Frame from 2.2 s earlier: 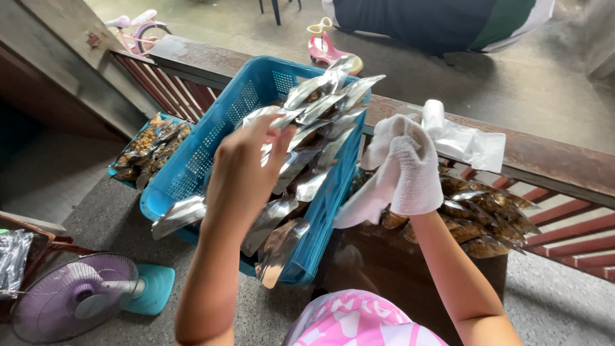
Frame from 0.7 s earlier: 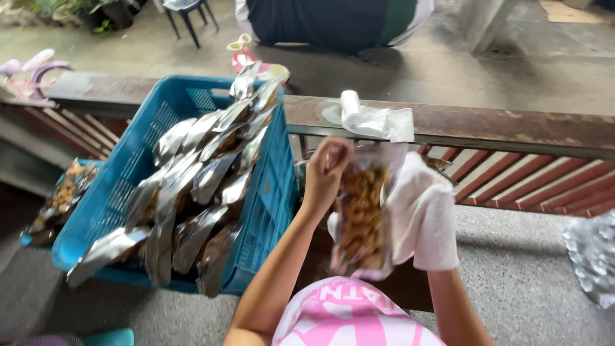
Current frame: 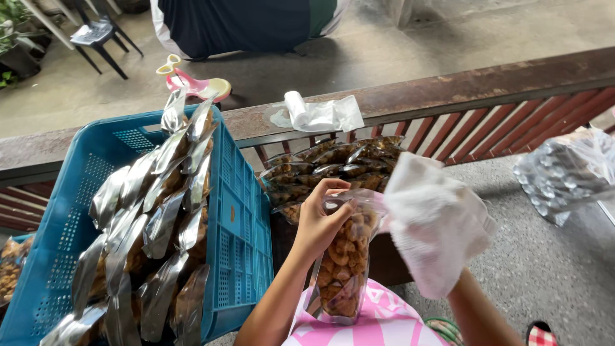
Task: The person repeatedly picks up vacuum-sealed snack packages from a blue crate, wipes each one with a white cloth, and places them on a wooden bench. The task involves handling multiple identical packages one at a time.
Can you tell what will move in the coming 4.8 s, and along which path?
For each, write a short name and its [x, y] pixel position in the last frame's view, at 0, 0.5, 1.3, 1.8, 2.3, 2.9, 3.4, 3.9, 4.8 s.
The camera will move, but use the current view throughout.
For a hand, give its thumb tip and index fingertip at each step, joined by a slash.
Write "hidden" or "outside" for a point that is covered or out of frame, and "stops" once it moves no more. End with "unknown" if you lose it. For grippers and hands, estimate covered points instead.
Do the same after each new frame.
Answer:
white cloth: [434, 221] [395, 223] [409, 225] [422, 225] [387, 221] [405, 215] [405, 219] [384, 237] [358, 180]
clear and silver snack pouch: [346, 258] [349, 266] [352, 266] [350, 259] [340, 266] [345, 252] [334, 250] [337, 212] [332, 186]
left hand: [354, 203]/[347, 188] [345, 208]/[353, 202] [347, 207]/[357, 196] [344, 205]/[343, 206] [340, 210]/[341, 205] [342, 209]/[343, 205] [321, 202]/[321, 202] [310, 153]/[311, 152] [326, 172]/[314, 143]
right hand: [409, 220]/[415, 203] [354, 219]/[351, 188] [367, 224]/[368, 196] [393, 224]/[398, 209] [353, 220]/[347, 196] [371, 222]/[369, 194] [381, 224]/[378, 189] [363, 210]/[363, 189] [351, 149]/[339, 146]

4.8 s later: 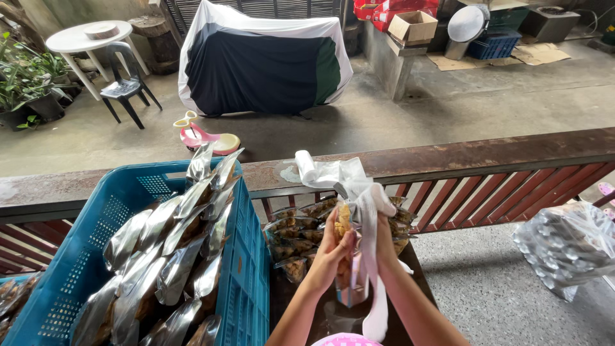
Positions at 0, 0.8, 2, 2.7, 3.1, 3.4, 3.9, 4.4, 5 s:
white cloth: [373, 240] [336, 261] [348, 274] [341, 274] [364, 299] [415, 307] [420, 294] [396, 274] [377, 244]
clear and silver snack pouch: [350, 245] [306, 209] [338, 220] [334, 227] [344, 239] [388, 260] [396, 275] [378, 249] hidden
left hand: [348, 232]/[335, 202] [301, 220]/[297, 207] [324, 232]/[338, 213] [317, 249]/[335, 210] [323, 238]/[326, 209] [378, 242]/[386, 231] [392, 266]/[395, 256] [372, 256]/[373, 244] [360, 228]/[361, 227]
right hand: [367, 210]/[355, 206] [315, 259]/[315, 244] [335, 281]/[340, 250] [328, 268]/[338, 239] [352, 292]/[362, 264] [419, 296]/[422, 281] [417, 278]/[413, 267] [394, 250]/[391, 246] [364, 248]/[371, 227]

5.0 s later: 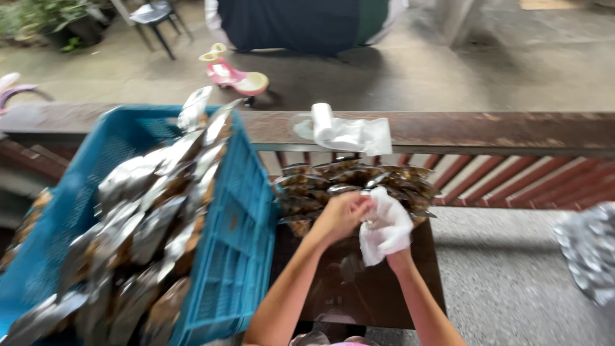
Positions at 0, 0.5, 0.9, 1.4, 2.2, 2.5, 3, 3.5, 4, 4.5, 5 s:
white cloth: [384, 226] [292, 233] [320, 230] [413, 235] [426, 280] [447, 279] [392, 266] [391, 265] [394, 272] [394, 266] [410, 282]
clear and silver snack pouch: [194, 111] [187, 105] [176, 72] [353, 284] [353, 297] [347, 305] [352, 319] [345, 320] [341, 311] [349, 321] [350, 326]
left hand: [368, 206]/[370, 203] [194, 118]/[173, 118] [167, 83]/[162, 88] [347, 219]/[355, 210] [371, 233]/[378, 234] [372, 244]/[372, 233] [363, 262]/[376, 246] [357, 245]/[372, 246] [349, 240]/[367, 241] [355, 259]/[359, 255] [347, 268]/[360, 259]
right hand: [369, 228]/[382, 205] [278, 229]/[284, 205] [308, 216]/[314, 196] [403, 239]/[405, 223] [440, 312]/[419, 265] [433, 296]/[449, 265] [388, 276]/[381, 249] [399, 295]/[396, 254] [396, 281]/[406, 256] [386, 282]/[386, 263] [415, 303]/[414, 276]

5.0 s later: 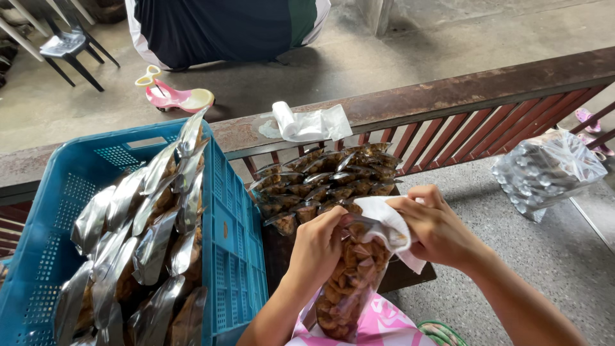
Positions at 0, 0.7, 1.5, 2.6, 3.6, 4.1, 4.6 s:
white cloth: [389, 226] [399, 231] [392, 221] [380, 186] [360, 224] [366, 216] [375, 244]
clear and silver snack pouch: [352, 277] [346, 269] [367, 193] [354, 186] [325, 171] [333, 170] [371, 180]
left hand: [337, 228]/[346, 216] [329, 210]/[336, 205] [375, 195]/[348, 167] [354, 222]/[353, 177] [298, 194]/[333, 203] [332, 194]/[333, 178] [320, 161]/[322, 152]
right hand: [397, 242]/[391, 219] [403, 246]/[401, 227] [385, 225]/[373, 213] [362, 204]/[366, 187] [340, 230]/[371, 195] [347, 232]/[378, 194] [377, 241]/[389, 218]

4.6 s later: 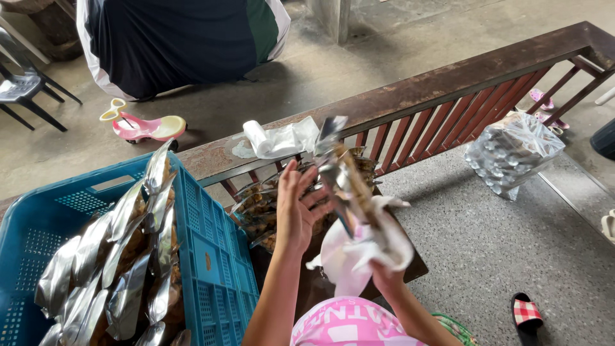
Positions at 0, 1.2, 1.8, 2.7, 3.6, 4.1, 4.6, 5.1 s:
white cloth: [360, 250] [349, 222] [372, 262] [402, 247] [386, 237] [355, 233] [289, 268] [319, 270]
clear and silver snack pouch: [348, 187] [338, 194] [335, 208] [379, 208] [368, 190] hidden hidden hidden
clear and silver snack pouch: [126, 210] [126, 210] [126, 210] [126, 210] [126, 210] [126, 210] [98, 223] [88, 211]
left hand: [292, 177]/[296, 166] [315, 222]/[341, 184] [306, 193]/[332, 183] [372, 208]/[370, 198] [362, 212]/[360, 213] [279, 178]/[278, 180] [122, 229]/[92, 231] [93, 203]/[92, 212]
right hand: [362, 247]/[370, 222] [343, 225]/[367, 177] [383, 240]/[382, 229] [376, 210]/[385, 205] [380, 221]/[380, 217] [368, 246]/[355, 240] [256, 283]/[260, 269] [278, 278]/[266, 268]

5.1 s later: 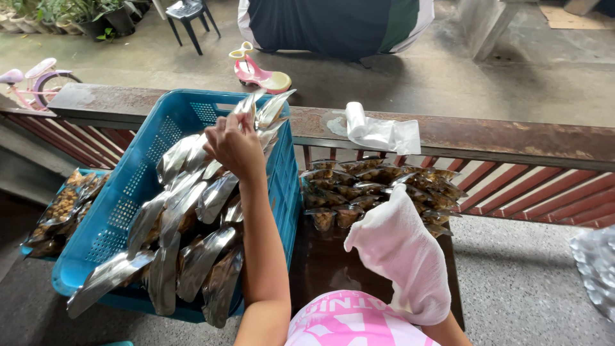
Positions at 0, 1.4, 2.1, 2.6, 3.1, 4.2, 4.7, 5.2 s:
white cloth: [404, 252] [508, 304] [501, 279] [515, 287] [519, 263] [488, 262] [513, 284] [466, 281]
clear and silver snack pouch: [244, 115] [411, 288] [413, 288] [412, 285] [414, 284] [411, 287] [411, 278] [430, 244]
left hand: [248, 112]/[244, 118] [458, 249]/[455, 234] [440, 232]/[451, 231] [438, 224]/[447, 230] [434, 226]/[428, 229] [438, 230]/[440, 230] [429, 216]/[423, 223] [429, 194]/[418, 182]
right hand: [362, 239]/[357, 225] [461, 283]/[490, 266] [460, 272]/[461, 238] [471, 278]/[478, 256] [476, 261]/[492, 240] [453, 244]/[449, 228] [474, 244]/[473, 238] [468, 236]/[451, 220]

